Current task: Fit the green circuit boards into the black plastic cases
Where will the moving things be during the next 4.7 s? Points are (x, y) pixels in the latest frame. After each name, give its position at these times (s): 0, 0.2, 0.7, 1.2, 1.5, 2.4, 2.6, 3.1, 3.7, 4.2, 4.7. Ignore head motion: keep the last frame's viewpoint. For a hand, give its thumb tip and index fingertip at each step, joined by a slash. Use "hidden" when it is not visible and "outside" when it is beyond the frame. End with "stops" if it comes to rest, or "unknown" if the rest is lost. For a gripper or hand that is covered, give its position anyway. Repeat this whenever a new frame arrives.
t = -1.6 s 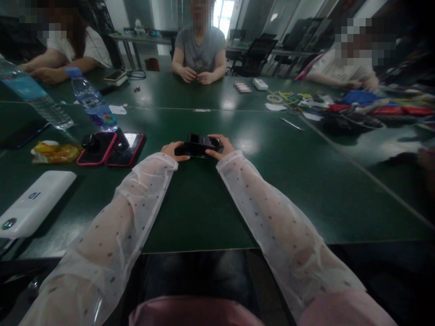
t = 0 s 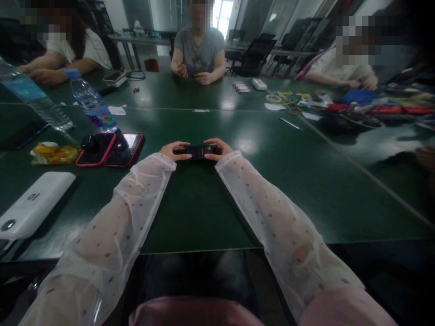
black plastic case: (201, 152) (202, 153) (201, 153) (201, 153) (201, 153) (201, 148) (202, 148) (219, 132) (222, 138) stops
right hand: (205, 158)/(205, 144) (204, 155)/(205, 142) (204, 155)/(206, 147) (204, 156)/(205, 146) (203, 155)/(204, 147) (203, 150)/(206, 144) (203, 158)/(206, 144) (219, 137)/(225, 131) (221, 145)/(229, 136) stops

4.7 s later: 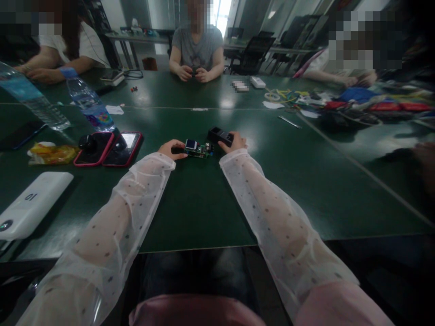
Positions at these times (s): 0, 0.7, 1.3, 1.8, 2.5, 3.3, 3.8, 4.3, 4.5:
black plastic case: (220, 137) (220, 137) (211, 133) (200, 146) stops
right hand: (219, 144)/(227, 135) (219, 145)/(229, 133) (209, 141)/(218, 130) (202, 157)/(206, 142) (203, 147)/(205, 141) (200, 150)/(204, 145) (202, 146)/(204, 145) (199, 158)/(204, 145) (200, 159)/(204, 144)

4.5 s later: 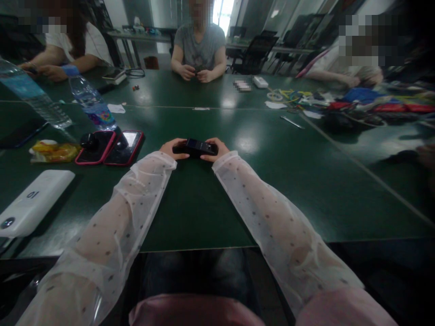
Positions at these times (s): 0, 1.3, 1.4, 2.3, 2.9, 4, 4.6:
black plastic case: (201, 148) (218, 138) (218, 137) (216, 138) (205, 140) (201, 149) (201, 151)
left hand: (189, 157)/(187, 141) (188, 156)/(188, 143) (189, 156)/(188, 143) (189, 155)/(188, 142) (189, 156)/(186, 141) (188, 144)/(189, 142) (189, 144)/(190, 143)
right hand: (201, 158)/(205, 144) (216, 146)/(224, 135) (216, 145)/(224, 134) (216, 147)/(223, 135) (205, 149)/(210, 133) (200, 160)/(204, 144) (202, 153)/(204, 144)

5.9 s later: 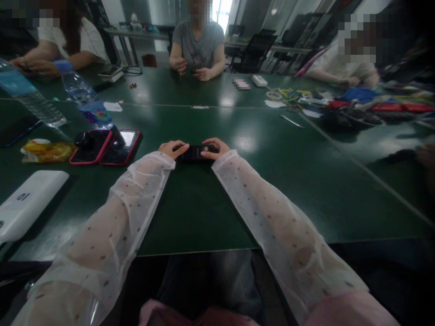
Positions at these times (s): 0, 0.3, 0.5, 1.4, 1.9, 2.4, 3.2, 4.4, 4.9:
black plastic case: (200, 152) (200, 152) (200, 152) (199, 147) (220, 131) (223, 140) (224, 140) (213, 132) (200, 150)
left hand: (189, 145)/(187, 148) (190, 147)/(187, 149) (189, 146)/(186, 149) (179, 150)/(185, 142) (181, 149)/(187, 143) (181, 149)/(187, 144) (187, 158)/(187, 141) stops
right hand: (201, 155)/(203, 144) (201, 154)/(204, 144) (200, 154)/(203, 145) (198, 157)/(203, 144) (216, 138)/(224, 129) (222, 144)/(231, 133) (224, 147)/(231, 135) (213, 141)/(222, 129) (200, 160)/(204, 146)

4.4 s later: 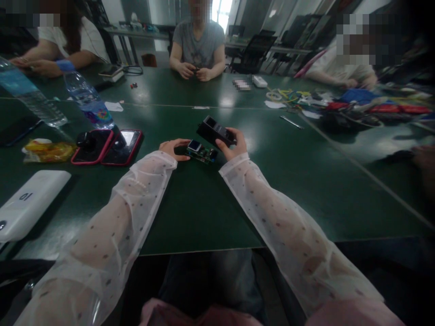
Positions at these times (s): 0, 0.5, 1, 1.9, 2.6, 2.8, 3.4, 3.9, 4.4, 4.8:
black plastic case: (215, 132) (202, 150) (201, 154) (201, 150) (201, 143) (202, 144) (224, 136) stops
left hand: (189, 160)/(191, 141) (192, 158)/(189, 140) (191, 148)/(190, 143) (189, 143)/(189, 141) (188, 143)/(186, 139) (190, 151)/(186, 139) (190, 155)/(188, 140) stops
right hand: (215, 142)/(223, 130) (202, 160)/(206, 147) (205, 155)/(207, 144) (205, 150)/(209, 144) (203, 147)/(209, 140) (202, 153)/(208, 140) (222, 141)/(233, 135) (223, 140)/(231, 133) (220, 144)/(230, 134) (221, 146)/(230, 135)

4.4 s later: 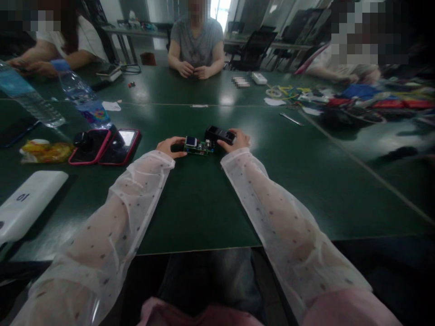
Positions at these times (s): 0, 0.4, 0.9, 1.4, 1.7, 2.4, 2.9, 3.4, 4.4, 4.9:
black plastic case: (220, 136) (220, 136) (220, 133) (203, 136) (201, 144) (199, 147) (199, 148) (199, 149) (199, 143) (205, 137)
left hand: (186, 155)/(186, 140) (187, 155)/(186, 139) (187, 155)/(188, 138) (186, 154)/(184, 138) (187, 151)/(181, 132) (187, 146)/(186, 137) (188, 150)/(187, 139) (188, 151)/(187, 139) (189, 151)/(185, 137) (187, 157)/(186, 139)
right hand: (218, 143)/(228, 132) (219, 145)/(228, 133) (220, 139)/(228, 129) (204, 146)/(208, 131) (203, 153)/(205, 139) (203, 148)/(206, 141) (203, 151)/(206, 142) (202, 152)/(205, 144) (203, 144)/(207, 140) (204, 145)/(210, 133)

